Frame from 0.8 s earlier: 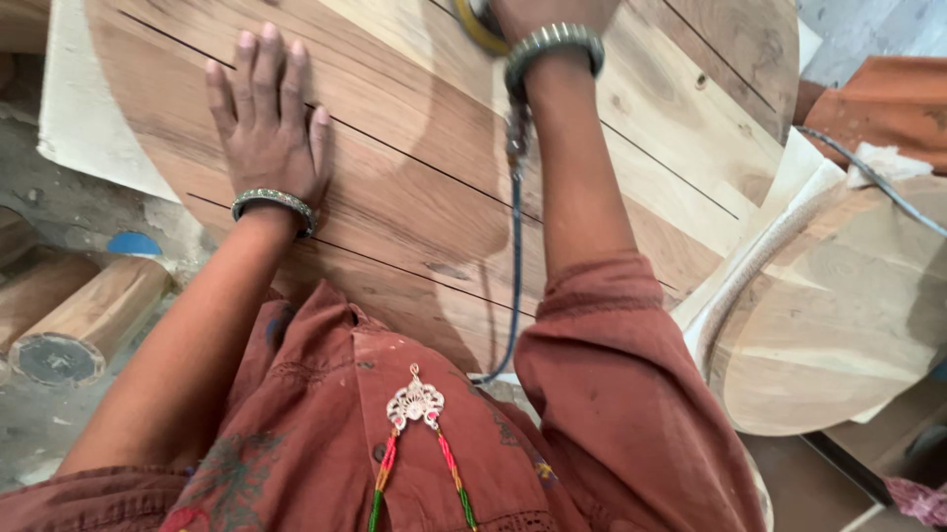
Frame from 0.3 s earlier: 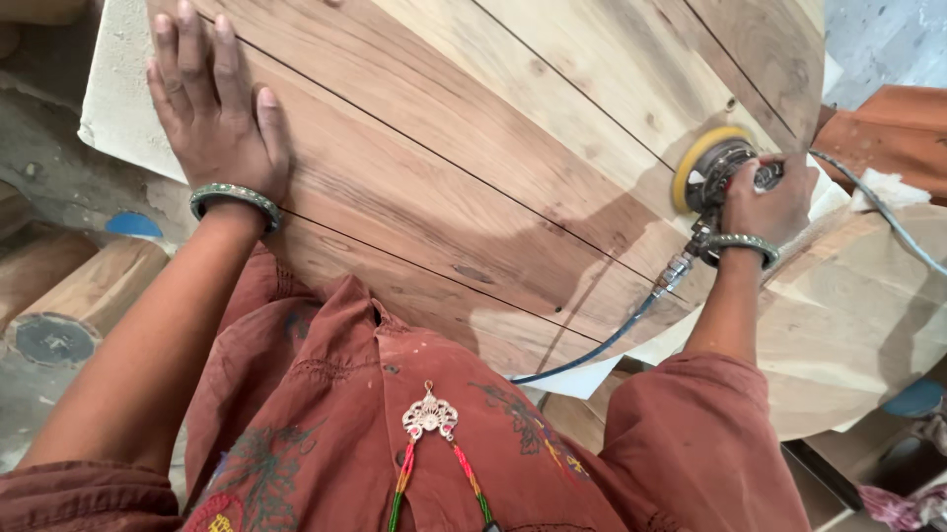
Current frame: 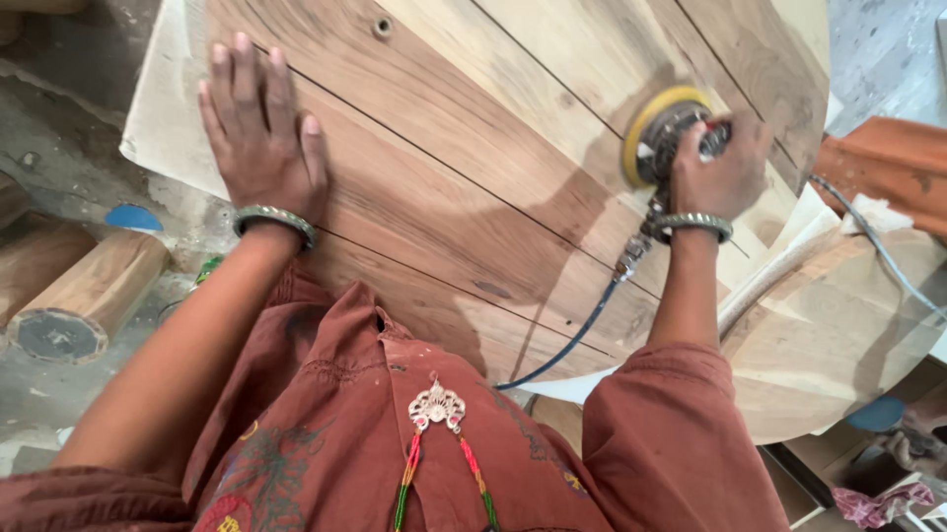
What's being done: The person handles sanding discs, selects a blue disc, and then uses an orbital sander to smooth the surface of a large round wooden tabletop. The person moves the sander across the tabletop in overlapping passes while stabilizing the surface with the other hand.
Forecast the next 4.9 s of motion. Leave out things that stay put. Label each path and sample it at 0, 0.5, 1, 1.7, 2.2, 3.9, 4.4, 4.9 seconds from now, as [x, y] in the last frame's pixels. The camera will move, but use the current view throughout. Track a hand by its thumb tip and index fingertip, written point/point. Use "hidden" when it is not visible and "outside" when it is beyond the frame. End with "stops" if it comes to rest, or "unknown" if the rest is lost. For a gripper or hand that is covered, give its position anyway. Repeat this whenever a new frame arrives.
yellow-padded pneumatic orbital sander: [670, 140] outside [553, 125] outside [558, 118] [688, 214] [552, 76] [657, 218]
left hand: [308, 123]/[271, 50] [332, 121]/[276, 55] [322, 114]/[271, 48] [327, 115]/[271, 45] [297, 101]/[241, 31] [233, 110]/[186, 58] [280, 108]/[235, 35] [302, 110]/[249, 41]
right hand: [701, 131]/[717, 131] outside [563, 122]/[586, 114] outside [579, 98]/[602, 88] [720, 203]/[742, 202] [563, 62]/[592, 55] [686, 205]/[696, 208]

